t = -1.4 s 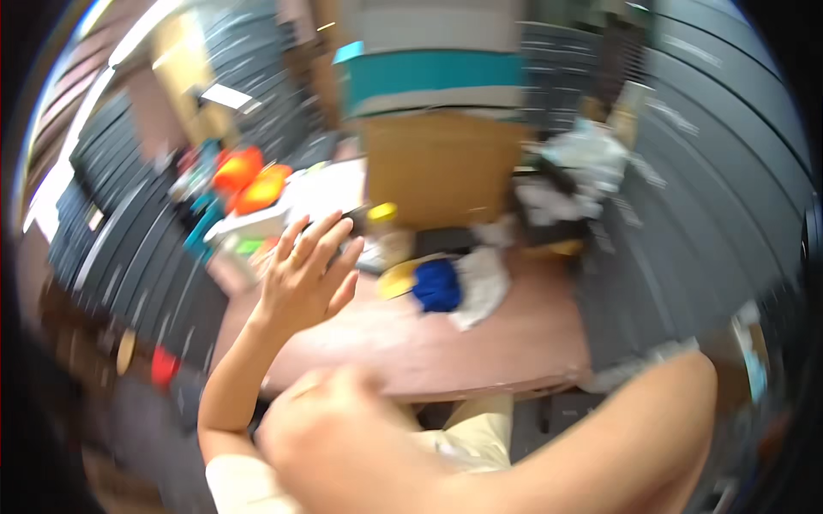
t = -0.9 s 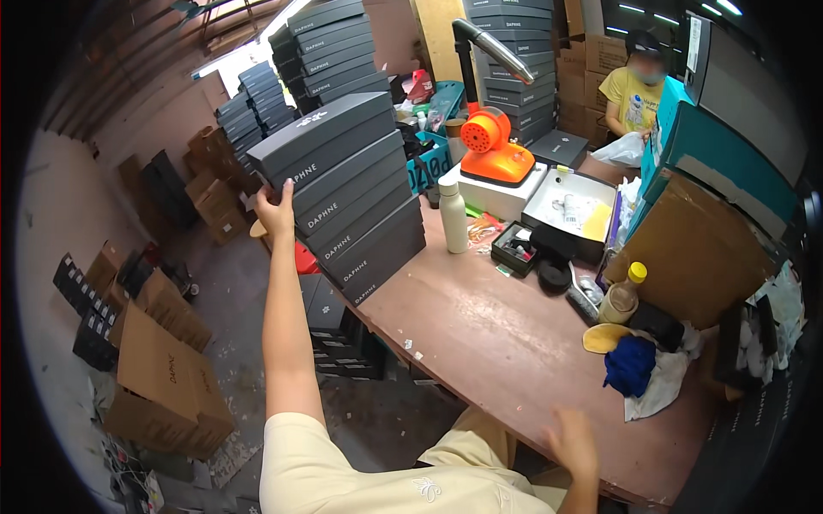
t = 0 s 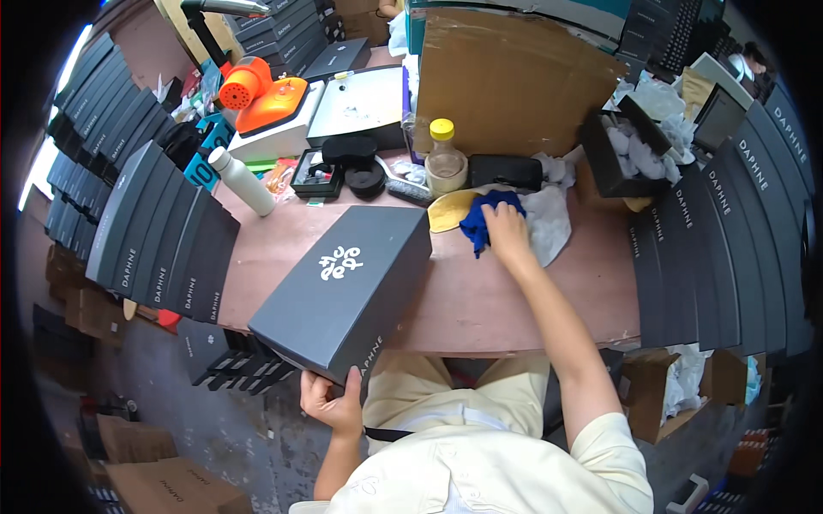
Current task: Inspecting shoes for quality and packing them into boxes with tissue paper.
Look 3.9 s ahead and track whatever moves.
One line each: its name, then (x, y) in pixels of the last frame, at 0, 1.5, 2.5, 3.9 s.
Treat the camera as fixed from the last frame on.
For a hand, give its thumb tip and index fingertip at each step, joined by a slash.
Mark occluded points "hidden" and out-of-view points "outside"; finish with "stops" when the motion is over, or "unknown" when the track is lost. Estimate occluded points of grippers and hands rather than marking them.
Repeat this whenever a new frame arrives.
dark gray shoebox base: (360, 306) (384, 312) (401, 309) (400, 306)
dark gray shoebox lid: (339, 283) (385, 303) (383, 306) (395, 288)
blue cloth: (489, 221) (351, 291) (355, 270) (538, 211)
left hand: (355, 369)/(342, 375) (305, 368)/(337, 345) (321, 381)/(340, 363) (308, 310)/(335, 296)
right hand: (493, 229)/(484, 207) (340, 315)/(339, 284) (334, 298)/(339, 261) (464, 315)/(440, 305)

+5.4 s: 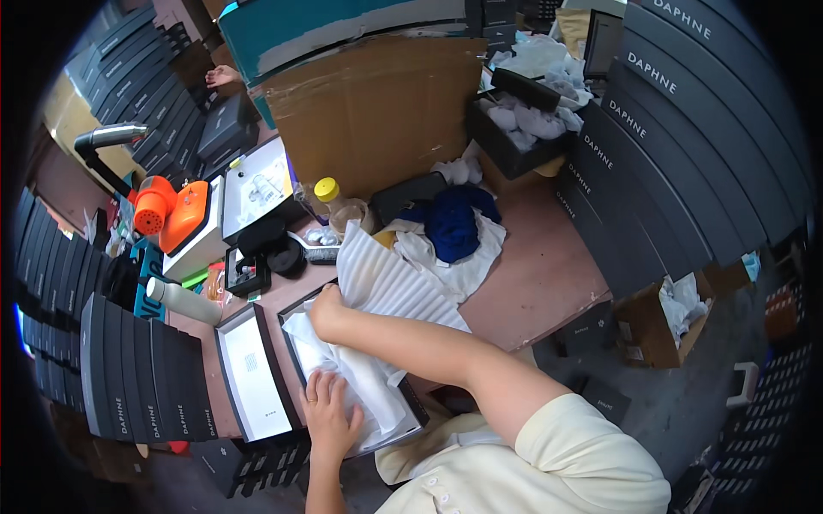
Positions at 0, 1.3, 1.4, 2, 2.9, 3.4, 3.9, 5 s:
white ribbed foam sheet: (393, 283) (219, 357) stops
white fabric shoe bag: (360, 380) (378, 368) (376, 371) (299, 421) (193, 316) (299, 374) stops
white fabric shoe bag: hidden hidden hidden (327, 340) (334, 375) (415, 313) (334, 346) (273, 329)
left hand: (353, 409)/(344, 386) (318, 333)/(315, 300) (315, 332)/(310, 300) (399, 391)/(370, 378) (227, 394)/(195, 376) (308, 355)/(303, 301) (259, 354)/(277, 308) (314, 359)/(294, 331)
right hand: (331, 318)/(331, 311) (451, 403)/(445, 358) (450, 409)/(442, 363) (470, 344)/(475, 308) (335, 377)/(318, 349) (452, 347)/(415, 357) (424, 398)/(411, 354) (424, 386)/(423, 346)

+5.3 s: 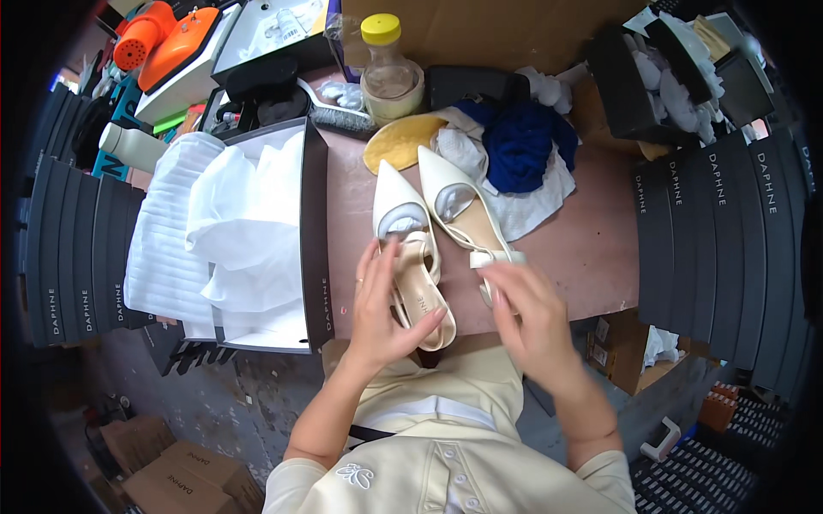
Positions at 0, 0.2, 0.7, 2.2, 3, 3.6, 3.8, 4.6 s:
white tissue toe stuffing: (404, 220) (397, 226) hidden (418, 150) stops
white tissue toe stuffing: (454, 200) (454, 200) (454, 200) (454, 200) (454, 200) (449, 200) (449, 205) (469, 133)
left hand: (439, 315)/(399, 245) (463, 338)/(448, 285) (442, 339)/(439, 297) (460, 328)/(440, 308) (487, 332)/(463, 285) (498, 303)/(500, 260) (499, 307)/(502, 267) (508, 303)/(506, 267)
right hand: (493, 302)/(486, 272) (425, 239)/(417, 225) (388, 232)/(390, 221) (364, 259)/(392, 215) (488, 204)/(482, 188) (470, 213)/(464, 201) (464, 209)/(459, 199) (487, 203)/(479, 187)

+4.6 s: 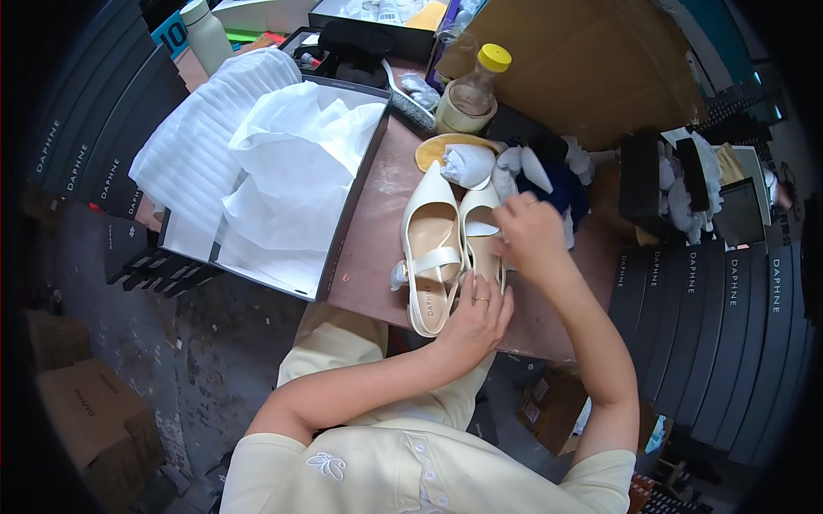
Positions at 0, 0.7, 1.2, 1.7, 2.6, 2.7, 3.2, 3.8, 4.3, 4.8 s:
cream slingback shoe: (481, 244) (495, 233) (493, 243) (489, 249) (486, 242) (486, 239) (481, 264) (500, 444) (476, 440) (537, 371)
cream slingback shoe: (432, 251) (432, 251) (432, 251) (432, 251) (432, 251) (432, 251) (432, 251) (429, 255) (406, 294) (380, 366)
left hand: (494, 322)/(503, 289) (518, 331)/(525, 303) (512, 335)/(506, 320) (508, 334)/(504, 319) (503, 330)/(508, 311) (500, 330)/(509, 310) (402, 347)/(383, 306) (412, 273)/(395, 242) (375, 333)/(362, 294) (346, 374)/(364, 331)
right hand: (506, 231)/(507, 215) (482, 273)/(488, 240) (456, 240)/(482, 229) (451, 242)/(477, 222) (452, 246)/(474, 224) (451, 251)/(476, 234) (463, 324)/(504, 286) (560, 494)/(562, 430) (538, 493)/(540, 429) (531, 466)/(549, 392)

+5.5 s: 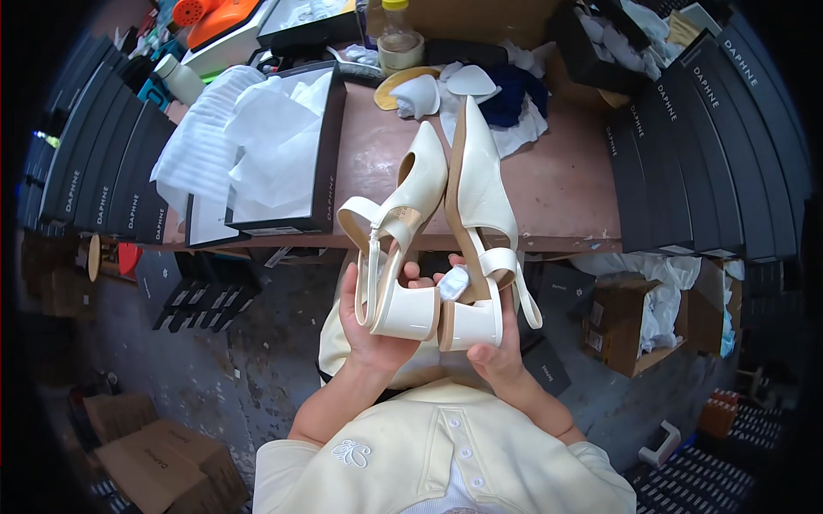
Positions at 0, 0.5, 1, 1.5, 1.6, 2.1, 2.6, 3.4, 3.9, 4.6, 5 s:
cream slingback shoe: (482, 225) (495, 208) (490, 211) (510, 199) (499, 196) (487, 218) (498, 162) (474, 184) (462, 159) (497, 186) (471, 175)
cream slingback shoe: (403, 231) (424, 221) (416, 232) (402, 221) (398, 214) (420, 209) (393, 200) (416, 181) (384, 171) (380, 173) (403, 178)
left hand: (349, 264)/(399, 259) (343, 260)/(410, 230) (350, 265)/(414, 244) (327, 269)/(408, 241) (337, 267)/(391, 232) (338, 236)/(369, 211) (321, 273)/(378, 215) (365, 263)/(399, 239) (400, 270)/(370, 230) (390, 222)/(410, 222) (419, 217)/(442, 219)
right hand: (467, 349)/(480, 252) (477, 326)/(510, 238) (484, 322)/(525, 224) (516, 306)/(576, 229) (491, 304)/(565, 213) (475, 330)/(491, 213) (534, 238)/(535, 186) (399, 297)/(449, 196) (462, 225)/(494, 178) (530, 259)/(485, 247) (506, 242)/(452, 247)

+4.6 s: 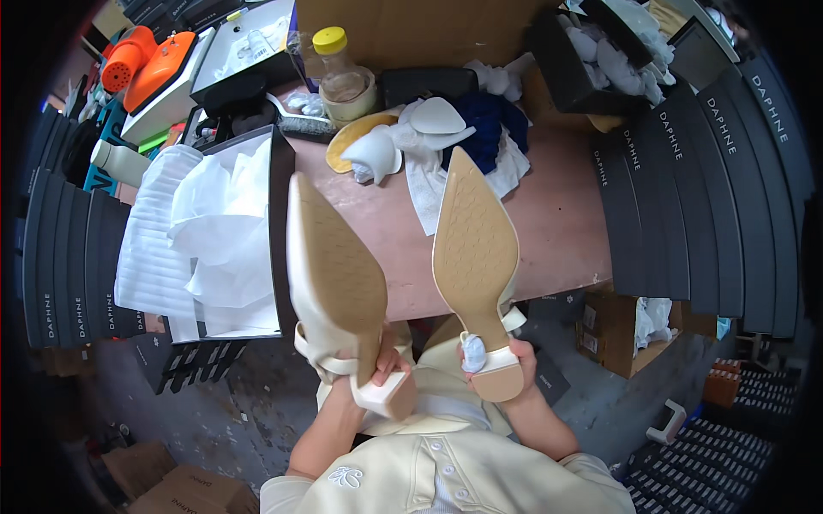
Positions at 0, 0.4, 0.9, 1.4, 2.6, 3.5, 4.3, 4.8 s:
cream slingback shoe: (477, 270) (446, 264) (456, 266) (459, 257) (418, 229) stops
cream slingback shoe: (342, 293) (370, 283) (376, 286) (377, 293) (396, 307) (425, 324) (433, 359) (429, 336)
left hand: (365, 327)/(385, 323) (394, 304)/(419, 311) (409, 313)/(424, 319) (410, 321)/(422, 324) (396, 324)/(441, 346) (408, 345)/(455, 341) (404, 384)/(458, 385) (400, 382)/(455, 382)
right hand: (516, 340)/(468, 326) (490, 327)/(433, 334) (501, 331)/(437, 347) (505, 328)/(463, 310) (388, 354)/(432, 253) (434, 346)/(466, 256) (453, 331)/(483, 265) (454, 352)/(476, 266)

